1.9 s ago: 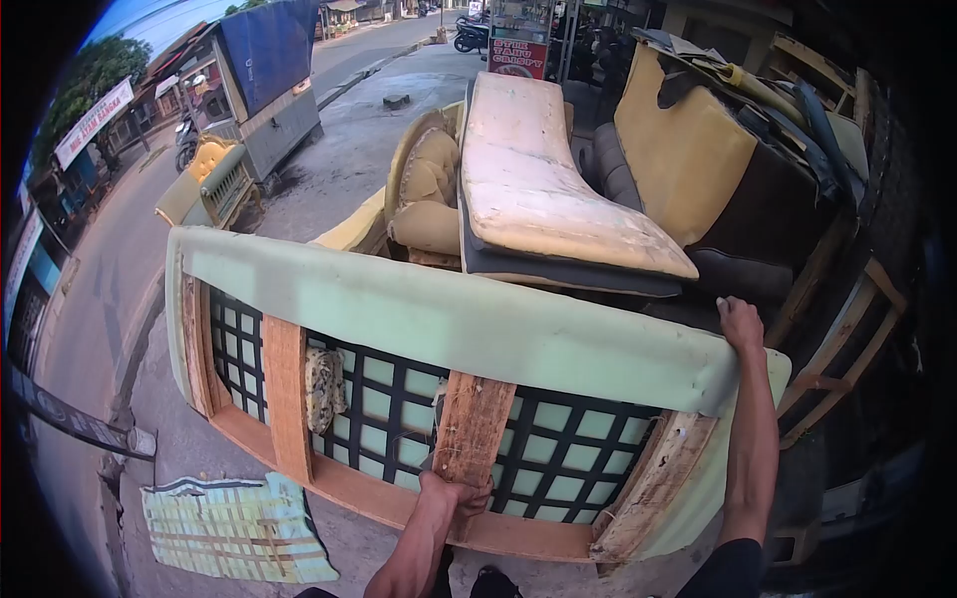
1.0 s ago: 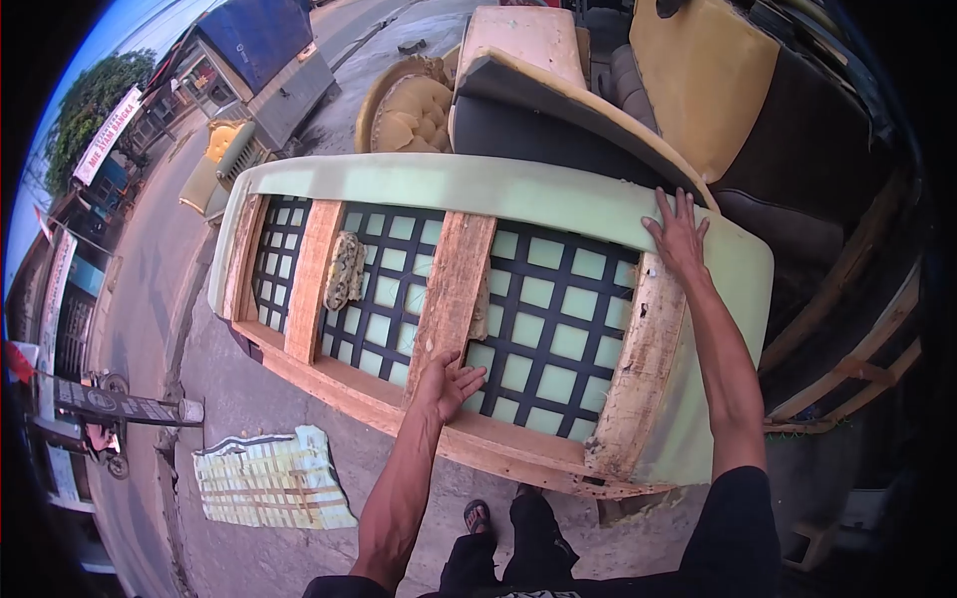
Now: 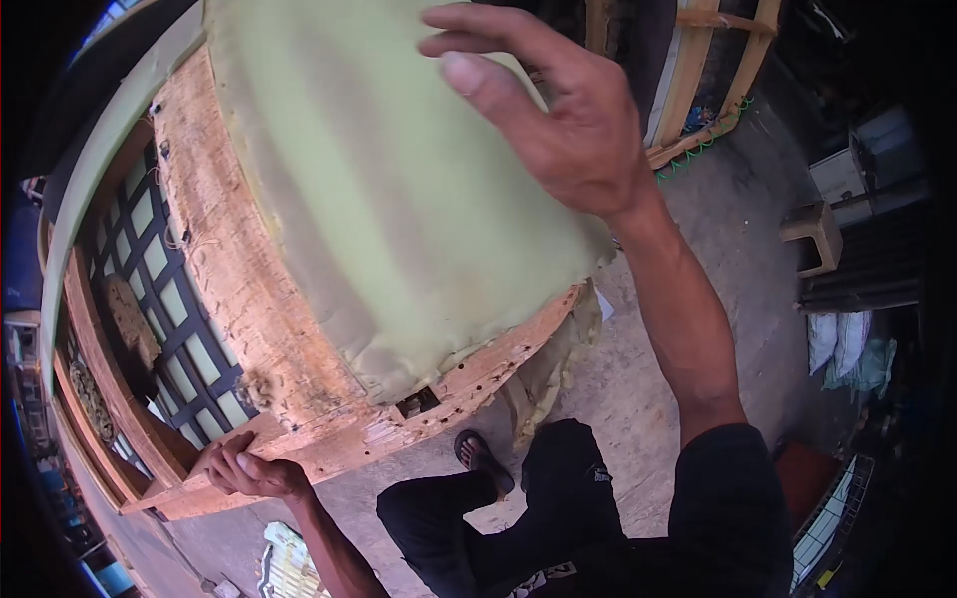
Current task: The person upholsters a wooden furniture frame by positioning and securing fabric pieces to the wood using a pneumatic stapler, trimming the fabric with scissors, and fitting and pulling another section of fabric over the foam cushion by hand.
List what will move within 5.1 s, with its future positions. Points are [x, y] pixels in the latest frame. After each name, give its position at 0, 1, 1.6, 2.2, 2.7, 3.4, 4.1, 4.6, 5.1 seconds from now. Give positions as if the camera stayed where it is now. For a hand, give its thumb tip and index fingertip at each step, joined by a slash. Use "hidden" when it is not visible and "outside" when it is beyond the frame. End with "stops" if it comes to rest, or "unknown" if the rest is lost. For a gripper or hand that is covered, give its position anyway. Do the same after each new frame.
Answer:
wooden sofa frame with green foam: [299, 269] [270, 216] stops
small purple-brown fabric piece: hidden [580, 446] [396, 448] [398, 415] [406, 404] [386, 386] [382, 394] [379, 400] [386, 386]
blue pneumatic stapler: hidden [609, 236] [609, 236] [609, 236] [609, 236] [609, 236] [598, 244] [592, 249] [579, 343]
left hand: [242, 453]/[246, 440] [292, 479]/[265, 469] [339, 474]/[335, 467] [384, 432]/[382, 426] [401, 402]/[391, 392] [408, 396]/[397, 393] unknown
right hand: [456, 65]/[440, 25] [583, 433]/[569, 422] [459, 404]/[447, 392] [452, 390]/[462, 391] [451, 388]/[454, 373] [598, 282]/[597, 276] unknown

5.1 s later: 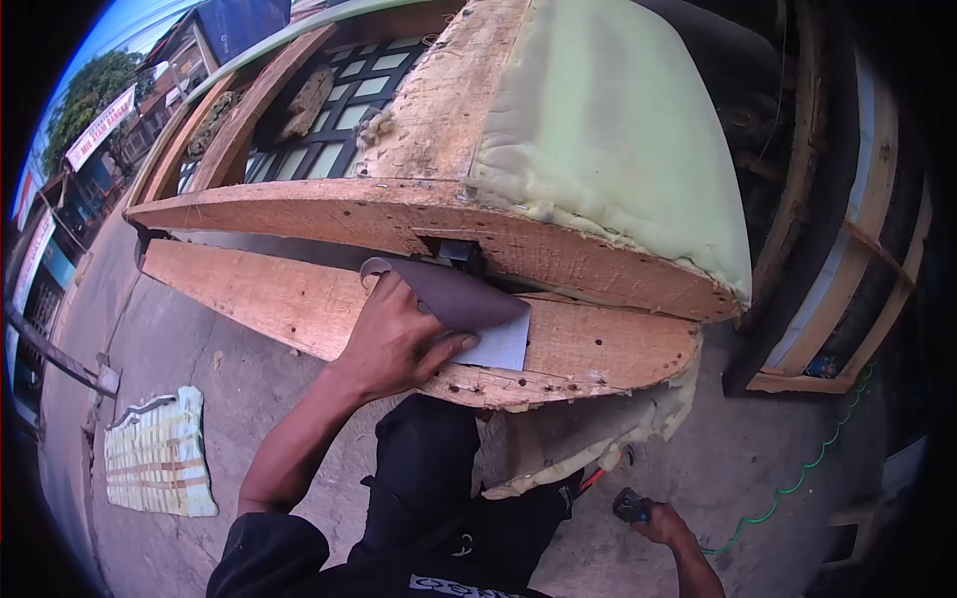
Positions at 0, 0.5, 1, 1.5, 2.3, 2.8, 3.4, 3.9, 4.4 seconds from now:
small purple-brown fabric piece: [464, 303] [455, 310] [462, 306] [458, 306] [451, 307] [411, 296] [396, 293] [402, 315] [436, 318]
blue pneumatic stapler: [634, 508] [583, 519] [534, 414] [527, 376] [519, 395] [433, 326] [410, 318] [517, 356] [483, 400]
left hand: [465, 344]/[470, 311] [454, 354]/[452, 326] [464, 356]/[467, 347] [457, 357]/[481, 337] [417, 300]/[400, 266] [392, 321]/[383, 321] [382, 334]/[372, 338] [408, 386]/[399, 357] [440, 408]/[441, 364]
right hand: [632, 527]/[637, 511] [546, 547]/[562, 523] [506, 444]/[527, 458] [518, 412]/[551, 393] [510, 445]/[532, 404] [407, 372]/[455, 360] [389, 357]/[442, 341] [496, 411]/[539, 395] [438, 422]/[470, 425]

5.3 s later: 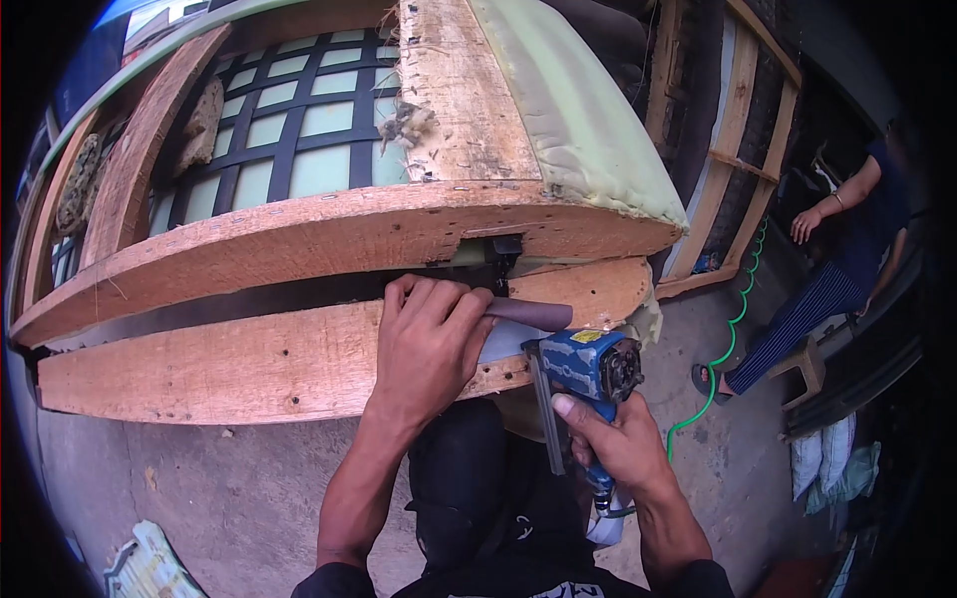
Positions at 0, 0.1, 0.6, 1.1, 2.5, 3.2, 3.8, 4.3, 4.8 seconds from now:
small purple-brown fabric piece: [511, 321] [506, 322] [472, 304] [447, 313] [467, 368] [486, 370] [482, 375] stops
blue pneumatic stapler: [586, 377] [583, 372] [577, 377] [525, 383] [664, 438] [585, 444] [580, 439] [662, 377] [603, 344]
left hand: [482, 322]/[485, 298] [476, 320]/[475, 292] [452, 321]/[442, 298] [428, 317]/[420, 302] [484, 456]/[466, 436] [508, 415]/[539, 365] [508, 438]/[549, 388] [501, 436]/[537, 393] [501, 431]/[538, 393]
right hand: [559, 407]/[562, 405] [555, 392]/[571, 428] [532, 397]/[553, 382] [486, 411]/[504, 406] [636, 458]/[650, 446] [587, 453]/[595, 441] [582, 444]/[588, 432] [665, 390]/[670, 368] [626, 362]/[611, 331]

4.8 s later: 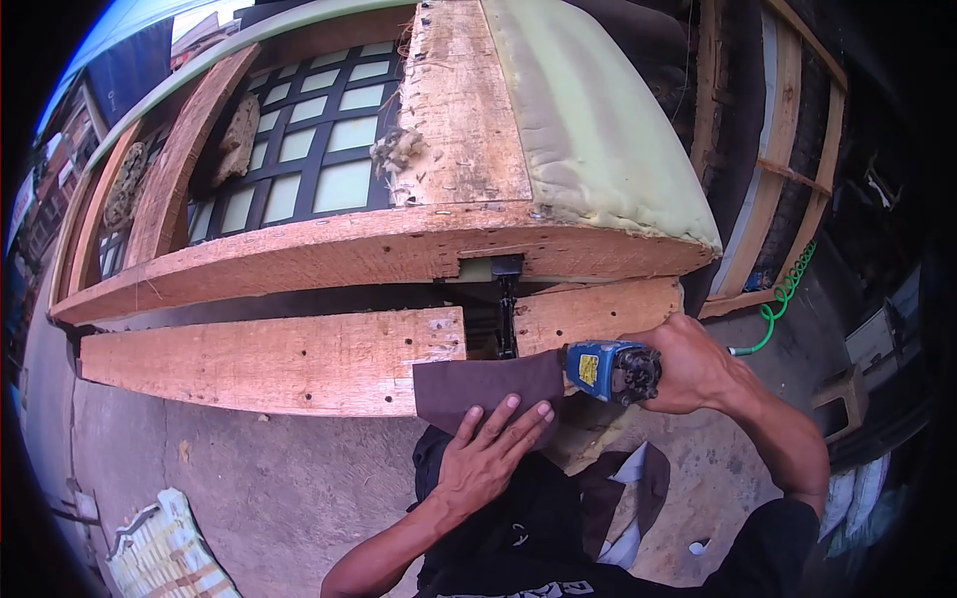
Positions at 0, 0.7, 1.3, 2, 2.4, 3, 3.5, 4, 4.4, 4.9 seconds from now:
small purple-brown fabric piece: [486, 389] [487, 401] [489, 393] [447, 389] [470, 405] [456, 419] [456, 401] [473, 397] [485, 391] [484, 385]
blue pneumatic stapler: [610, 372] [619, 368] [614, 397] [475, 382] [436, 357] [432, 392] [470, 396] [573, 418] [556, 507] [517, 479]
left hand: [506, 447]/[545, 415] [513, 445]/[542, 418] [513, 448]/[542, 420] [492, 461]/[492, 444] [439, 431]/[429, 428] [436, 442]/[427, 437] [454, 441]/[445, 430] [456, 449]/[452, 431] [489, 433]/[483, 424] [486, 417]/[474, 413]
right hand: [632, 394]/[621, 358] [632, 379]/[618, 345] [635, 410]/[615, 374] [500, 411]/[494, 381] [458, 394]/[482, 372] [439, 422]/[459, 398] [483, 431]/[496, 405] [561, 469]/[558, 428] [551, 531]/[562, 495] [511, 489]/[530, 452]

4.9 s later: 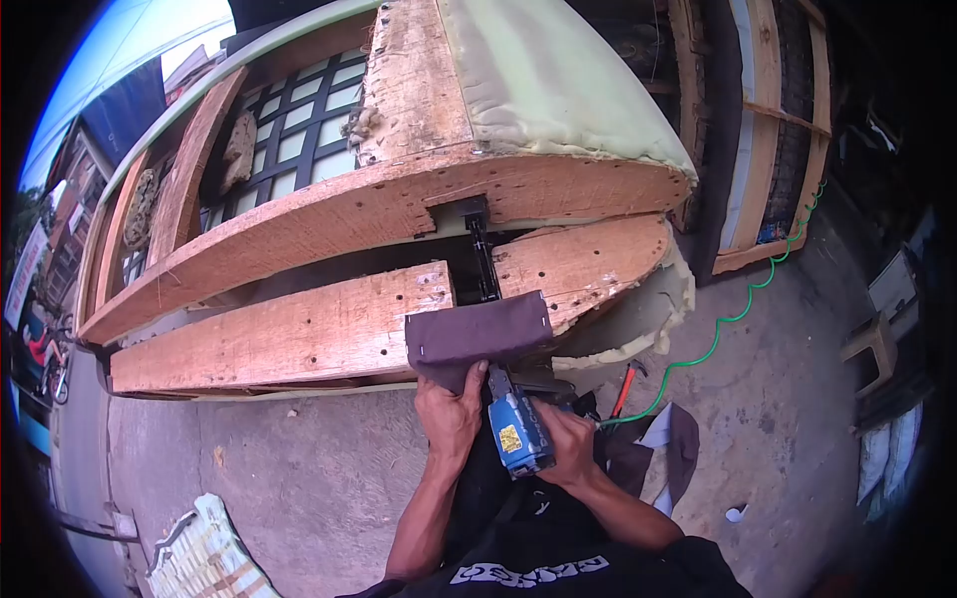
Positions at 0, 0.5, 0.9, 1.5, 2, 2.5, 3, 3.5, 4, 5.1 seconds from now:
blue pneumatic stapler: [519, 429] [495, 391] [442, 376] [496, 409] [616, 396] [624, 382] [587, 408] [518, 430] [453, 426] [386, 436]
left hand: [481, 366]/[471, 364] [470, 376]/[464, 373] [444, 369]/[438, 361] [437, 372]/[432, 370] [524, 354]/[528, 309] [518, 354]/[523, 309] [442, 371]/[429, 320] [431, 375]/[418, 322] [422, 376]/[414, 324] [362, 373]/[381, 318]
right hand: [514, 441]/[528, 399] [526, 417]/[526, 395] [509, 421]/[509, 397] [529, 424]/[531, 400] [548, 422]/[566, 387] [550, 409]/[563, 377] [531, 418]/[543, 388] [508, 423]/[521, 394] [496, 421]/[495, 397] [466, 423]/[461, 404]

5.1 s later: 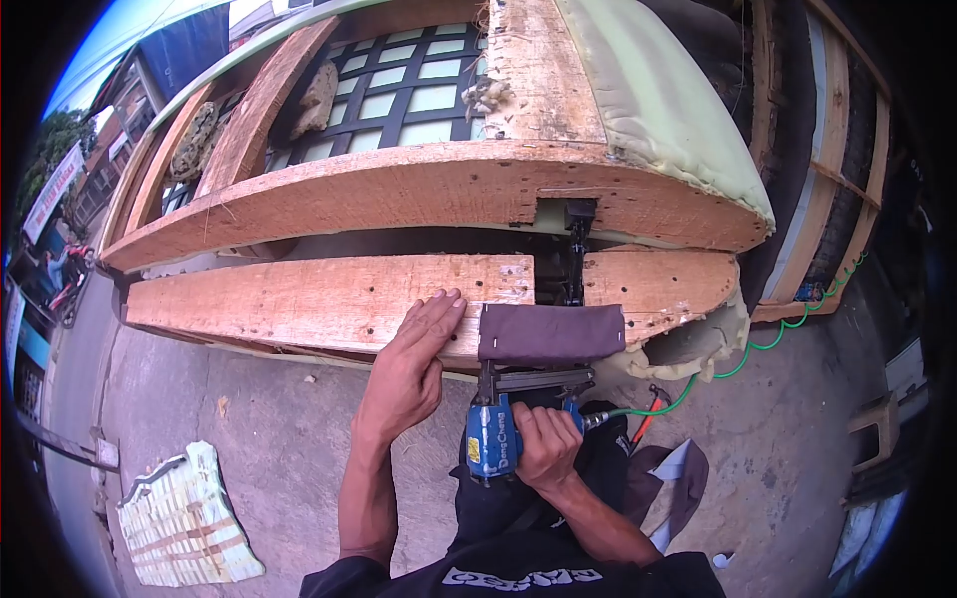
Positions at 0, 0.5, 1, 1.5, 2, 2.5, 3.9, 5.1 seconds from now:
blue pneumatic stapler: [496, 434] [676, 460] [730, 449] [736, 444] [829, 348] stops
large purple-brown fabric piece: [667, 490] [667, 490] [667, 490] [667, 490] [671, 497] hidden [664, 458] [696, 450]
left hand: [428, 355]/[465, 302] [494, 369]/[523, 332] [682, 456]/[722, 432] [652, 488]/[685, 470] [669, 453]/[694, 434] unknown
right hand: [517, 424]/[517, 405] [661, 470]/[670, 446] [715, 457]/[715, 446] [721, 483]/[721, 462] [677, 477]/[701, 467] unknown

